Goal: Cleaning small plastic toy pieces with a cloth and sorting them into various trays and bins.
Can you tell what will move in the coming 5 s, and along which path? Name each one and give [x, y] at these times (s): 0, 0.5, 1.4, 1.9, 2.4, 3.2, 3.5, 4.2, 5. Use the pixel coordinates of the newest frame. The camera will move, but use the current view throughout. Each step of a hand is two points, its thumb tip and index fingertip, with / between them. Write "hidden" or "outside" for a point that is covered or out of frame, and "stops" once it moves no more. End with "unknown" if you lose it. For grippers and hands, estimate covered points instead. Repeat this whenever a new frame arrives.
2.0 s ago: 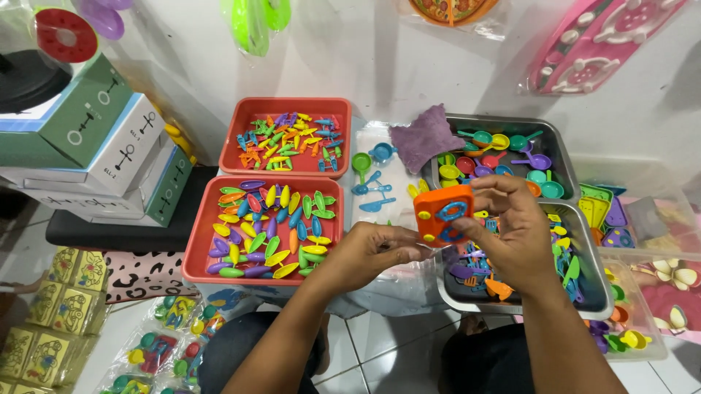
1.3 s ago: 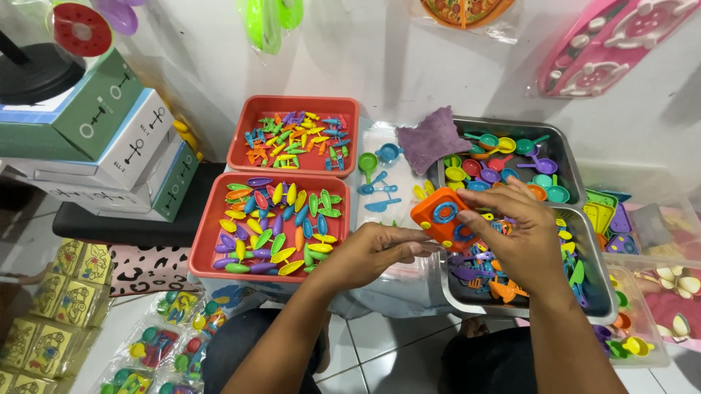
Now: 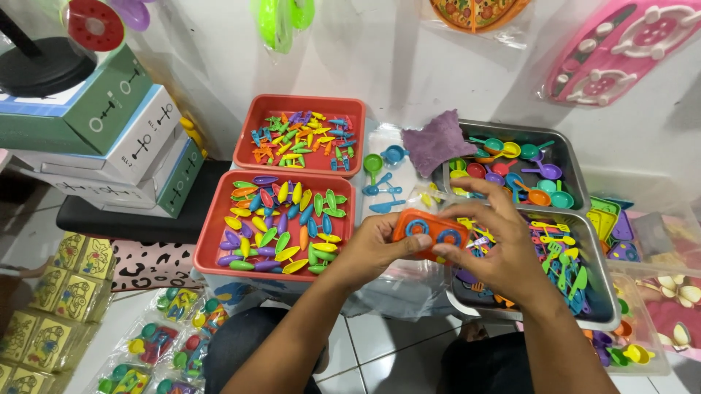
orange toy stove: [430, 234] [429, 241] [420, 242] [431, 237] [438, 244] [420, 231] [423, 231] [421, 242] [425, 253]
clear plastic bag: [422, 260] [422, 261] [420, 235] [428, 237] [431, 233] [421, 216] [425, 213] [423, 222] [426, 225]
left hand: [428, 240]/[428, 235] [428, 244]/[429, 234] [419, 232]/[427, 221] [425, 260]/[430, 239] [426, 277]/[435, 244] [414, 247]/[418, 223] [413, 231]/[422, 220] [415, 229]/[426, 218] [425, 234]/[434, 228]
right hand: [432, 249]/[436, 215] [423, 258]/[421, 222] [443, 232]/[443, 226] [467, 225]/[474, 224] [457, 237]/[460, 231] [457, 225]/[452, 214] [462, 220]/[456, 213] [447, 238]/[447, 220] [432, 261]/[433, 239]

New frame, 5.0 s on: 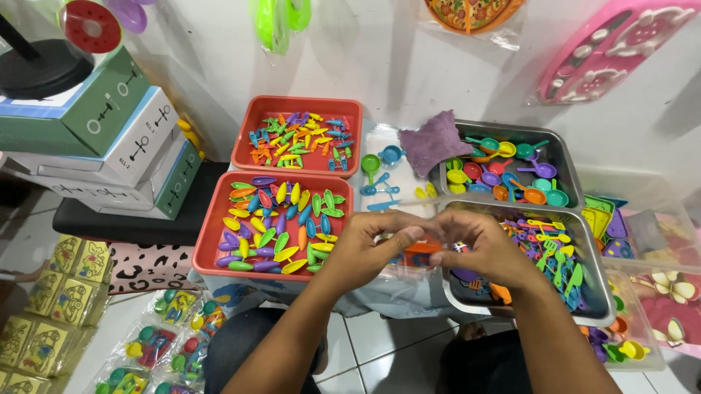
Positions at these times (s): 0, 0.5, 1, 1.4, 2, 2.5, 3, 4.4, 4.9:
orange toy stove: [421, 254] [408, 257] [395, 261] [425, 244] [423, 242] [424, 238] [416, 243] [407, 244] [391, 280]
clear plastic bag: [421, 227] [452, 246] [417, 215] [459, 183] [454, 192] [456, 169] [445, 179] [422, 190] [394, 218]
left hand: [420, 235]/[428, 229] [432, 258]/[445, 250] [402, 220]/[413, 211] [417, 262]/[423, 244] [420, 243]/[428, 219] [419, 232]/[427, 214] [413, 226]/[425, 214] [400, 207]/[409, 205] [387, 193]/[396, 181]
right hand: [427, 262]/[428, 240] [436, 285]/[420, 227] [415, 258]/[409, 244] [459, 218]/[452, 213] [467, 212]/[460, 201] [456, 219]/[452, 214] [440, 237]/[438, 216] [420, 256]/[417, 215] [411, 250]/[403, 242]

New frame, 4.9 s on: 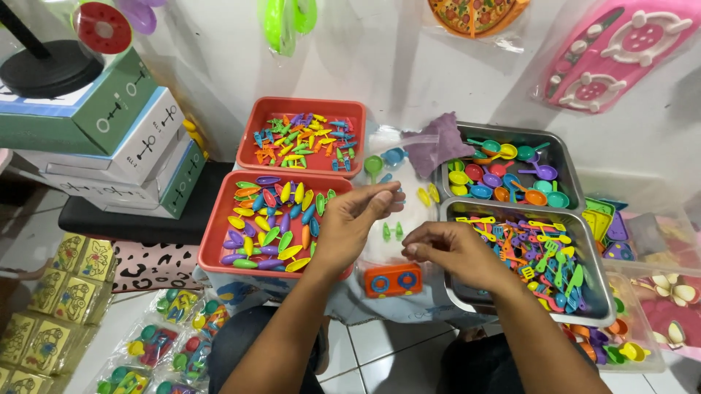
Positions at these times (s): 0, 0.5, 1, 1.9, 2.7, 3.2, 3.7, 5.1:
orange toy stove: [393, 280] [391, 284] [380, 284] [404, 285] [416, 274] [388, 366] [380, 300] [391, 299]
clear plastic bag: [396, 219] [394, 229] [380, 228] [420, 214] [418, 211] [412, 300] [400, 248] [410, 248]
blue toy cutlery: [386, 181] [386, 214] [366, 218] [479, 257] [486, 209] [463, 297] [435, 218] [412, 218]
left hand: [389, 194]/[399, 183] [382, 191]/[392, 180] [375, 191]/[384, 181] [414, 200]/[431, 192] [410, 209]/[422, 198] [420, 278]/[440, 269] [408, 232]/[417, 227] [419, 251]/[428, 238]
right hand: [414, 251]/[406, 243] [407, 210]/[403, 200] [397, 213]/[401, 201] [469, 219]/[468, 201] [491, 211]/[490, 194] [583, 270]/[571, 247] [489, 203]/[490, 189] [448, 219]/[456, 201]

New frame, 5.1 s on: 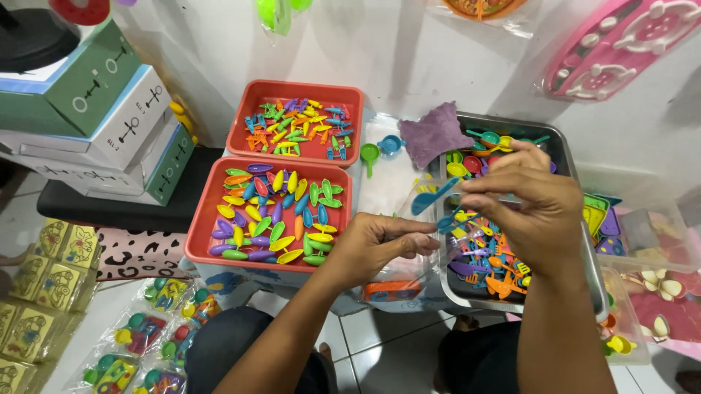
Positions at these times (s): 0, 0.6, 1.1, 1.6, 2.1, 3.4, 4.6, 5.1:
orange toy stove: [392, 291] [391, 292] [391, 292] [394, 282] [396, 288] [400, 281] [417, 278] [425, 265]
clear plastic bag: [414, 239] [408, 239] [408, 232] [407, 219] [407, 226] [416, 216] [436, 194] [434, 202]
blue toy cutlery: [442, 207] [427, 215] [415, 218] [419, 209] [412, 216] [426, 215] [427, 224] [437, 219]
left hand: [423, 243]/[433, 229] [417, 240]/[425, 230] [412, 230]/[417, 222] [416, 237]/[420, 220] [420, 227]/[417, 218] [424, 267]/[431, 244] [422, 263]/[432, 239] [415, 280]/[423, 251]
right hand: [458, 210]/[467, 191] [468, 199]/[442, 179] [442, 211]/[460, 150] [440, 196]/[446, 184] [432, 209]/[437, 183] [448, 197]/[449, 188] [456, 213]/[454, 193] [450, 221]/[448, 195]

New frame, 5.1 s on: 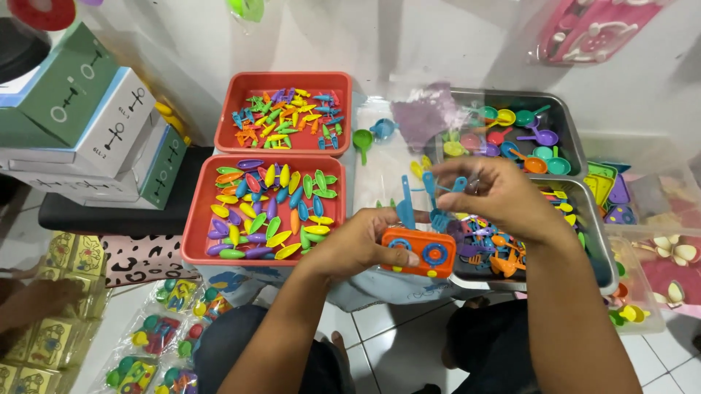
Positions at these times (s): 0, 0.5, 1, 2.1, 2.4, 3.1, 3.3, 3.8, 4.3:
orange toy stove: [418, 251] [412, 238] [408, 230] [408, 227] [410, 220] [406, 224] [403, 217] [405, 217] [387, 263]
clear plastic bag: [423, 186] [433, 194] [422, 187] [418, 188] [428, 179] [422, 192] [416, 179] [412, 183] [363, 194]
blue toy cutlery: [427, 202] [427, 191] [425, 192] [410, 201] [409, 192] [411, 199] [417, 193] [417, 198] [392, 243]
left hand: [409, 266]/[417, 236] [411, 263]/[419, 229] [409, 254]/[417, 217] [404, 252]/[408, 225] [409, 241]/[411, 213] [409, 242]/[408, 211] [407, 237]/[404, 206] [409, 239]/[409, 202] [359, 179]/[371, 151]
right hand: [440, 205]/[437, 177] [436, 200]/[443, 191] [454, 178]/[453, 153] [425, 209]/[417, 183] [422, 196]/[424, 183] [434, 201]/[430, 185] [446, 181]/[447, 167] [445, 182]/[443, 173] [397, 223]/[390, 224]

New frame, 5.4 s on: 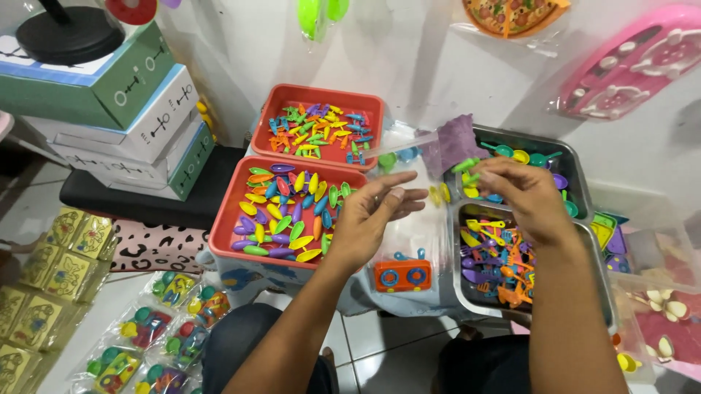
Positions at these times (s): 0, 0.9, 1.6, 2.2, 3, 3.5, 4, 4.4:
orange toy stove: [403, 276] [412, 286] [413, 287] [410, 286] [438, 261] [426, 260] [429, 262] [430, 267]
clear plastic bag: [405, 213] [422, 233] [430, 243] [426, 234] [451, 203] [455, 185] [459, 179] [454, 183]
blue toy cutlery: [410, 255] [423, 272] [422, 274] [421, 274] hidden hidden hidden hidden
small green toy pieces: [468, 172] [465, 191] [451, 213] [439, 206] [443, 209] [436, 213] [435, 204] [436, 213]
left hand: [398, 191]/[415, 171] [426, 218]/[438, 209] [439, 232]/[445, 222] [441, 242]/[444, 215] [438, 258]/[448, 238] [427, 241]/[437, 235] [431, 246]/[444, 233] [433, 247]/[446, 233]
right hand: [485, 178]/[477, 176] [488, 202]/[476, 189] [476, 218]/[463, 210] [454, 214]/[461, 165] [460, 202]/[458, 196] [451, 211]/[443, 199] [456, 204]/[444, 189] [457, 194]/[451, 189]

